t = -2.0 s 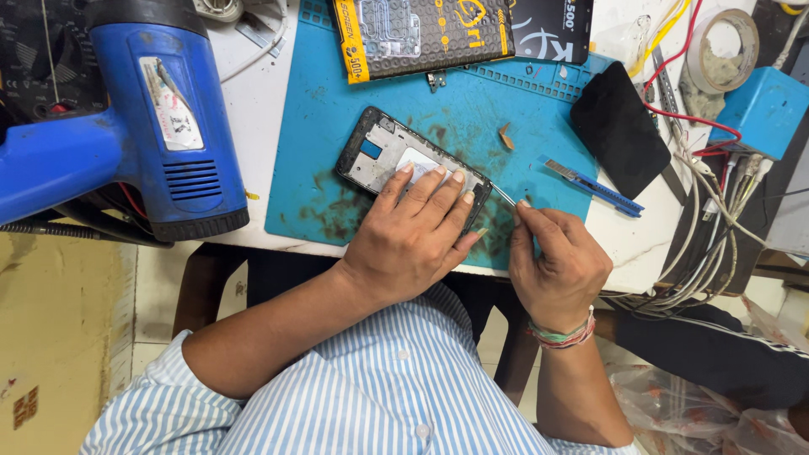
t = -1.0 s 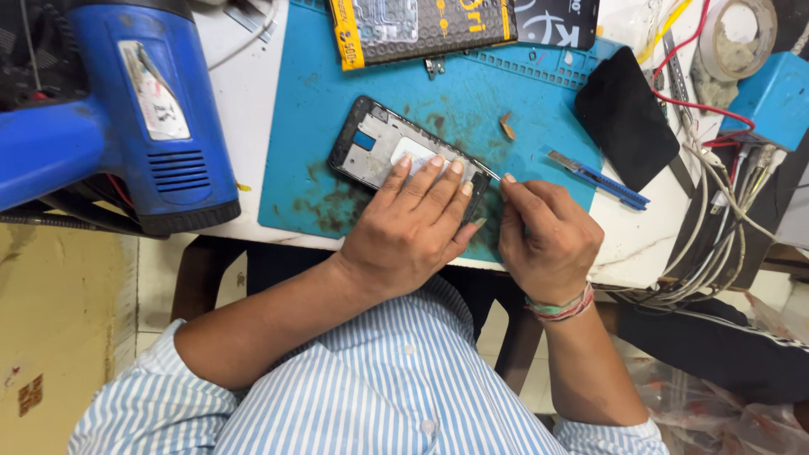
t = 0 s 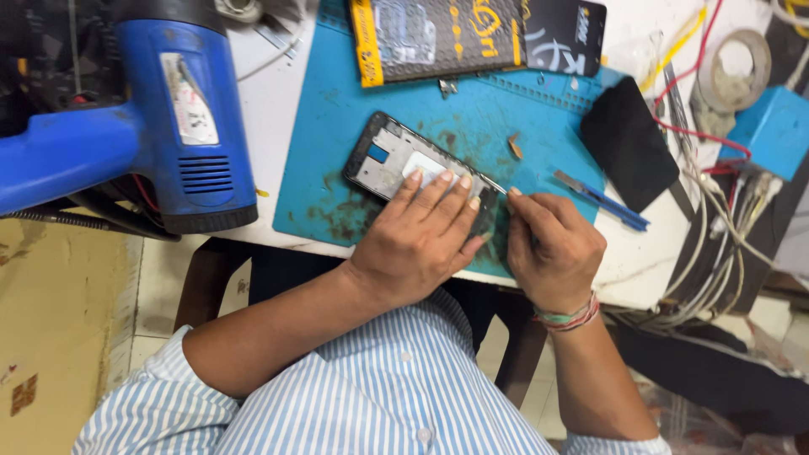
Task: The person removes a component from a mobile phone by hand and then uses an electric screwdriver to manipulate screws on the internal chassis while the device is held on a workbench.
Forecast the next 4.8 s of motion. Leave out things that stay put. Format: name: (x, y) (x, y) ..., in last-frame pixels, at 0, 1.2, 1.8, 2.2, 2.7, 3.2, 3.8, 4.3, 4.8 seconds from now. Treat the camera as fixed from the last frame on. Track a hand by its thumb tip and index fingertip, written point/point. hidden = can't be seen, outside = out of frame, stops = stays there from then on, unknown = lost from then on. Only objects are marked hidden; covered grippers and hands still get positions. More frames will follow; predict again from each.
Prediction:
black and silver phone chassis: (418, 171) (418, 171) (418, 171) (418, 171) (418, 171) (418, 171) (435, 181) (432, 184) (442, 191)
metal tweezers: (508, 193) (503, 191) (491, 181) (486, 172) (493, 182) (524, 202) (569, 214) stops
left hand: (478, 242)/(473, 196) (477, 241)/(469, 193) (476, 242)/(470, 195) (477, 244)/(471, 195) (476, 242)/(470, 195) (476, 245)/(467, 198) (472, 248)/(461, 153) (472, 253)/(466, 156) (450, 186)/(463, 160)
right hand: (514, 202)/(513, 186) (507, 194)/(506, 181) (494, 189)/(493, 174) (495, 187)/(493, 172) (496, 188)/(497, 174) (528, 210)/(535, 198) (488, 216)/(497, 190) (484, 213)/(493, 188) (496, 221)/(506, 197)

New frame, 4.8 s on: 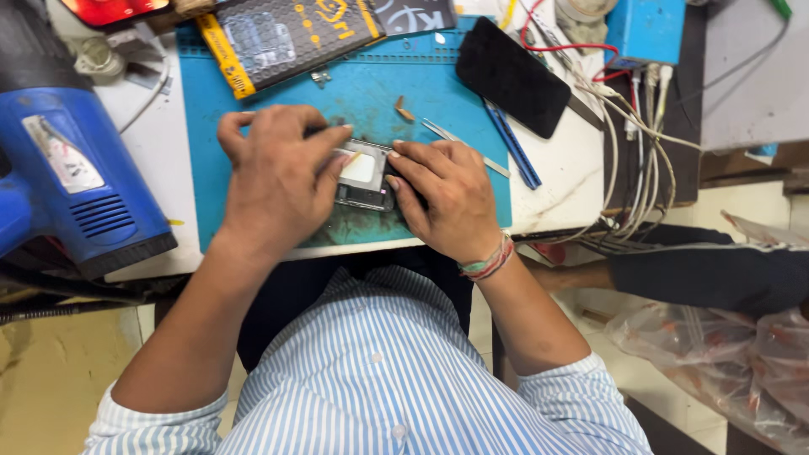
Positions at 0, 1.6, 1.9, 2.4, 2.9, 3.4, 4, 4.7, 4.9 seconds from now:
black and silver phone chassis: (336, 169) (317, 191) (317, 191) (335, 185) (290, 176) stops
blue electric screwdriver: hidden hidden hidden (698, 300) (483, 311) (429, 299) stops
left hand: (343, 163)/(347, 136) (289, 132)/(277, 151) (309, 158)/(293, 135) (348, 212)/(327, 165) (206, 152)/(310, 123) (177, 150)/(304, 122) (187, 149)/(310, 128) (193, 149)/(315, 128) (194, 151)/(315, 127)

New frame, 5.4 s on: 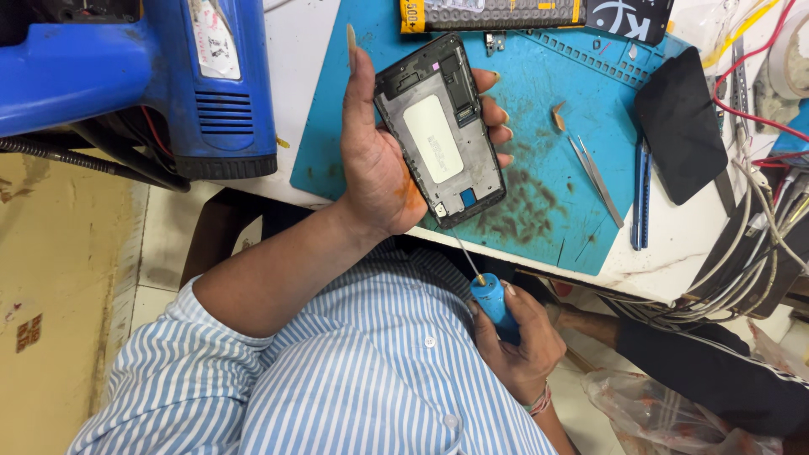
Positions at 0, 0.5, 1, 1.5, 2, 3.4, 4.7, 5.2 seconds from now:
blue electric screwdriver: (493, 303) (484, 302) (476, 293) (467, 286) (460, 279) (447, 268) (455, 278) (455, 278)
left hand: (349, 61)/(487, 86) (346, 69)/(482, 84) (340, 82)/(468, 81) (345, 86)/(468, 86) (352, 89)/(469, 93) (370, 101)/(477, 101) (371, 118)/(462, 99) (369, 115)/(463, 97)
right hand: (476, 305)/(508, 288) (465, 303)/(497, 284) (455, 300)/(488, 276) (448, 297)/(479, 267) (442, 291)/(471, 259) (426, 280)/(457, 246) (437, 291)/(464, 257) (437, 293)/(465, 258)

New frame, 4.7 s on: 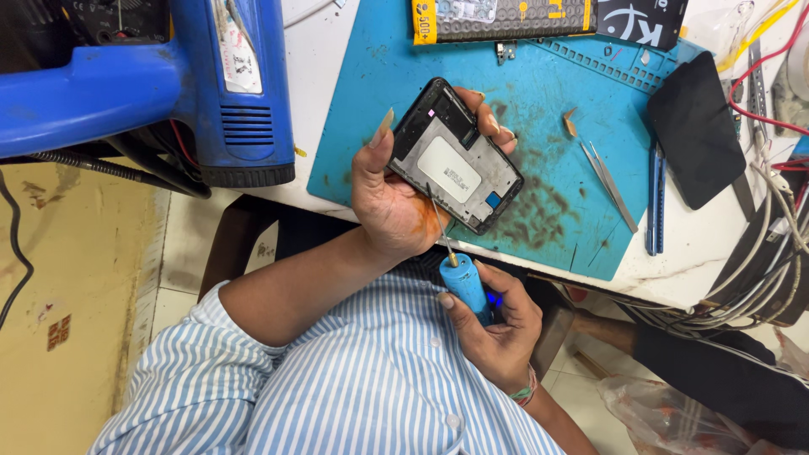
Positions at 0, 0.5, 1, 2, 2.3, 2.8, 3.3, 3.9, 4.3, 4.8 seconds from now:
blue electric screwdriver: (464, 286) (464, 286) (458, 284) (487, 293) (495, 293) (484, 282) (481, 281) (474, 277) (470, 274) (465, 272)
left hand: (380, 133)/(468, 113) (378, 130)/(469, 112) (381, 133)/(470, 116) (375, 129)/(468, 112) (377, 124)/(471, 113) (368, 109)/(480, 113) (373, 106)/(483, 115) (373, 107)/(483, 117) (375, 109)/(482, 114) (377, 112)/(485, 112)
right hand: (446, 298)/(473, 265) (445, 301)/(473, 266) (440, 295)/(468, 263) (468, 303)/(502, 275) (478, 300)/(510, 275) (466, 291)/(500, 265) (463, 292)/(497, 265) (455, 286)/(488, 258) (451, 284)/(485, 255) (443, 283)/(481, 252)

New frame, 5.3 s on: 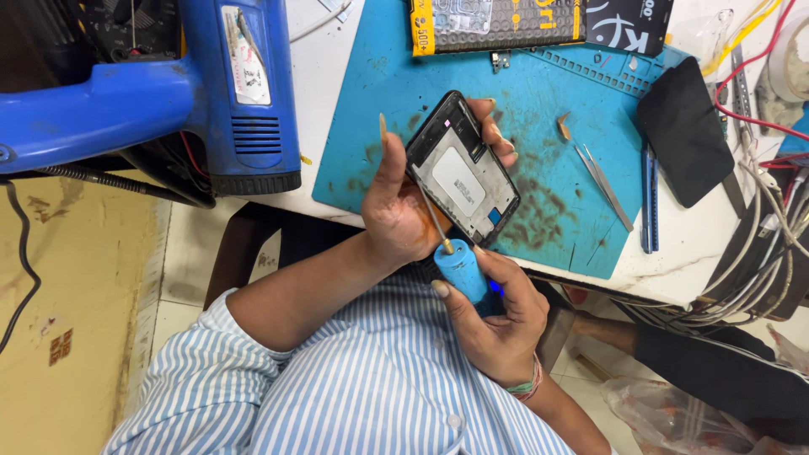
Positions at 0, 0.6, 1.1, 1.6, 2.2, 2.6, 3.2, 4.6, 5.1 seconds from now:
black and silver phone chassis: (460, 169) (485, 222) (534, 230) (447, 127) (422, 124) (420, 125) (402, 126) (419, 130) (430, 138)
blue electric screwdriver: (461, 272) (507, 306) (559, 263) (493, 300) (471, 303) (469, 302) (470, 302) (460, 294) (460, 293)
left hand: (383, 137)/(482, 118) (452, 268)/(467, 179) (484, 169)/(558, 207) (352, 119)/(491, 91) (320, 138)/(465, 82) (321, 149)/(461, 83) (322, 183)/(426, 82) (328, 182)/(456, 87) (340, 168)/(468, 94)
right hand: (442, 288)/(477, 252) (525, 301)/(507, 258) (540, 281)/(566, 237) (473, 308)/(500, 282) (453, 312)/(477, 285) (452, 311)/(471, 284) (453, 314)/(472, 285) (444, 308)/(461, 276) (443, 306)/(462, 276)

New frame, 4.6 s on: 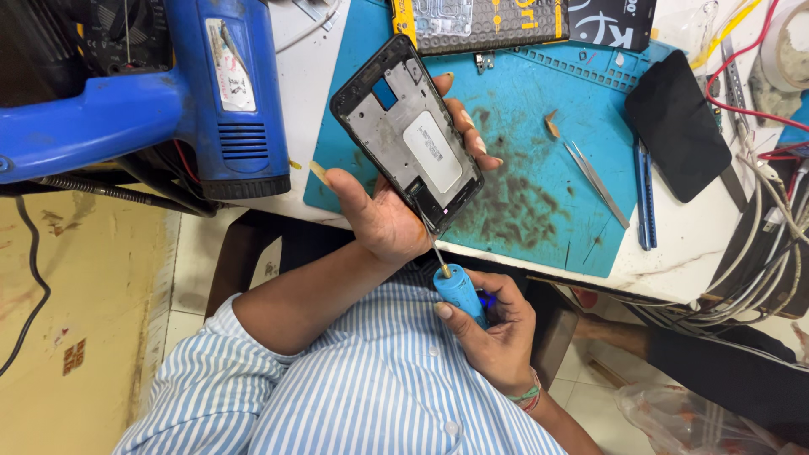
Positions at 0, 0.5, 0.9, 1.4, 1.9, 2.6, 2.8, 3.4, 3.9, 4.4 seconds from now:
black and silver phone chassis: (406, 133) (417, 141) (422, 142) (431, 151) (435, 154) (442, 157) (442, 157) (449, 161) (453, 162) (457, 165)
left hand: (319, 186)/(442, 90) (330, 173)/(454, 96) (350, 153)/(459, 99) (365, 160)/(467, 102) (373, 158)/(470, 104) (385, 163)/(478, 104) (389, 164)/(480, 110) (402, 174)/(483, 111) (409, 181)/(484, 117) (414, 186)/(489, 118)

